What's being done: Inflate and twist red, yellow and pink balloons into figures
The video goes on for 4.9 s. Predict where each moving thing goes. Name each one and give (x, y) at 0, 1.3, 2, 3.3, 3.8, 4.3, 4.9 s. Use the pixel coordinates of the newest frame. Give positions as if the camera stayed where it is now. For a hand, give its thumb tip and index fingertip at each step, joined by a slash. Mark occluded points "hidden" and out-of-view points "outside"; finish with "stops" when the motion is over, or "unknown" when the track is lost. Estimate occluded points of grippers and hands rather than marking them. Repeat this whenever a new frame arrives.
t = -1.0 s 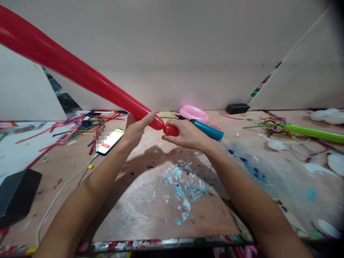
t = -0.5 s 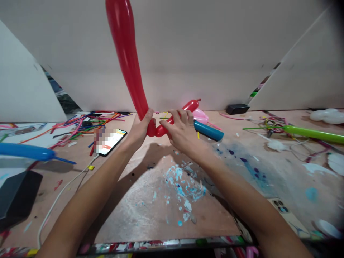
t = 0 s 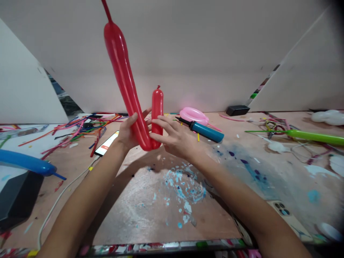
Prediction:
long red balloon: (134, 111) (121, 110) (121, 98) (149, 104) (124, 103) (123, 111) (133, 114)
left hand: (139, 110)/(154, 111) (128, 104)/(126, 102) (148, 119)/(143, 102) (164, 127)/(159, 123) (159, 121)/(156, 122) (160, 122)/(159, 124) (153, 121)/(150, 119)
right hand: (165, 136)/(151, 137) (162, 132)/(164, 123) (163, 136)/(160, 134) (156, 138)/(160, 143) (163, 130)/(165, 128) (163, 132)/(163, 124) (169, 130)/(174, 134)

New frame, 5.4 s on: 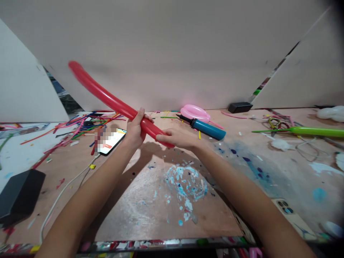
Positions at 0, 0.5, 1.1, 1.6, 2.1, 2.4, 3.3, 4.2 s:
long red balloon: (126, 110) (120, 101) (157, 116) (156, 121) (154, 132) (149, 141) (163, 131) (167, 125)
left hand: (146, 107)/(144, 116) (138, 105)/(137, 107) (163, 129)/(169, 124) (164, 135)/(165, 132) (152, 143)/(155, 149) (152, 154)/(152, 152) (158, 133)/(164, 121) (172, 130)/(171, 121)
right hand: (155, 139)/(160, 143) (166, 124)/(168, 120) (162, 131)/(161, 117) (164, 124)/(160, 125) (157, 140)/(153, 142) (155, 142)/(154, 145) (163, 123)/(170, 129) unknown

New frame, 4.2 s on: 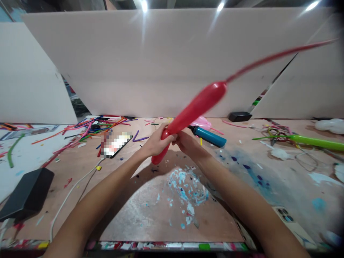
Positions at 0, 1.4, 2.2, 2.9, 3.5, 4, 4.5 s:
long red balloon: (172, 130) (164, 120) (173, 120) (160, 109) (165, 115) (173, 106) (160, 107)
left hand: (177, 136)/(176, 128) (172, 130)/(170, 123) (167, 121)/(172, 131) (169, 127)/(168, 127) (167, 134)/(164, 123) (173, 136)/(176, 122) (173, 125)/(172, 121)

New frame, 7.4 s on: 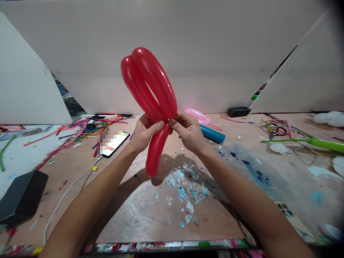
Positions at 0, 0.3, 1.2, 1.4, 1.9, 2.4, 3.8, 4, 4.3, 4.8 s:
long red balloon: (158, 108) (161, 106) (151, 111) (154, 108) (164, 118) (168, 121) (165, 108) (162, 110) (157, 114) (157, 112)
left hand: (164, 123)/(165, 118) (164, 119)/(160, 113) (167, 120)/(167, 119) (166, 121)/(164, 119) (170, 124)/(168, 122) (170, 125)/(171, 124) (157, 116)/(163, 119) (162, 121)/(168, 122) (164, 121)/(167, 124) (164, 120)/(169, 122)
right hand: (169, 120)/(167, 122) (169, 121)/(168, 122) (168, 126)/(164, 127) (169, 122)/(167, 123) (167, 123)/(166, 126) (166, 126)/(165, 128) (165, 129)/(161, 124) (165, 127)/(162, 129) (160, 134)/(160, 134) (157, 136)/(162, 139)

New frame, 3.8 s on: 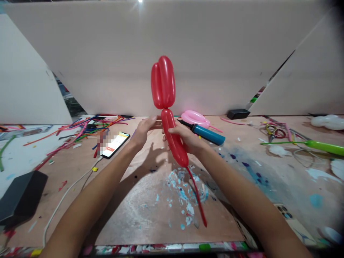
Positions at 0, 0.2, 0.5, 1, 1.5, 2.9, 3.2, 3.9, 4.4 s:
long red balloon: (166, 110) (163, 112) (158, 116) (158, 114) (157, 114) (141, 104) (144, 104) (143, 113) (140, 113)
left hand: (158, 118)/(164, 121) (164, 123)/(169, 124) (165, 123)/(168, 126) (166, 122)/(170, 124) (166, 122)/(170, 123) (161, 124)/(159, 120) (163, 126)/(162, 119) (150, 108)/(155, 118) (150, 109)/(154, 121)
right hand: (166, 131)/(162, 126) (166, 129)/(163, 130) (161, 136)/(161, 135) (158, 138)/(163, 141) (157, 138)/(162, 141) (167, 128)/(165, 139) unknown

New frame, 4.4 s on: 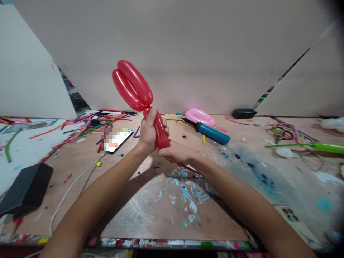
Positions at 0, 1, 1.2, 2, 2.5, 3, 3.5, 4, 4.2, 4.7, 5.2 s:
long red balloon: (146, 109) (145, 109) (145, 110) (149, 113) (151, 115) (138, 110) (131, 106) (128, 105) (126, 102) (120, 102) (114, 96)
left hand: (157, 104)/(160, 117) (153, 106)/(155, 113) (154, 109)/(155, 114) (157, 114)/(158, 120) (160, 117)/(158, 123) (151, 105)/(148, 113) (142, 98)/(143, 110) (140, 100)/(141, 110) (140, 101)/(142, 110) (131, 95)/(134, 104) (130, 95)/(134, 105)
right hand: (159, 155)/(165, 153) (158, 133)/(156, 152) (156, 132)/(161, 153) (154, 136)/(163, 153) (155, 138)/(163, 150) (158, 136)/(156, 151) (160, 133)/(159, 153) unknown

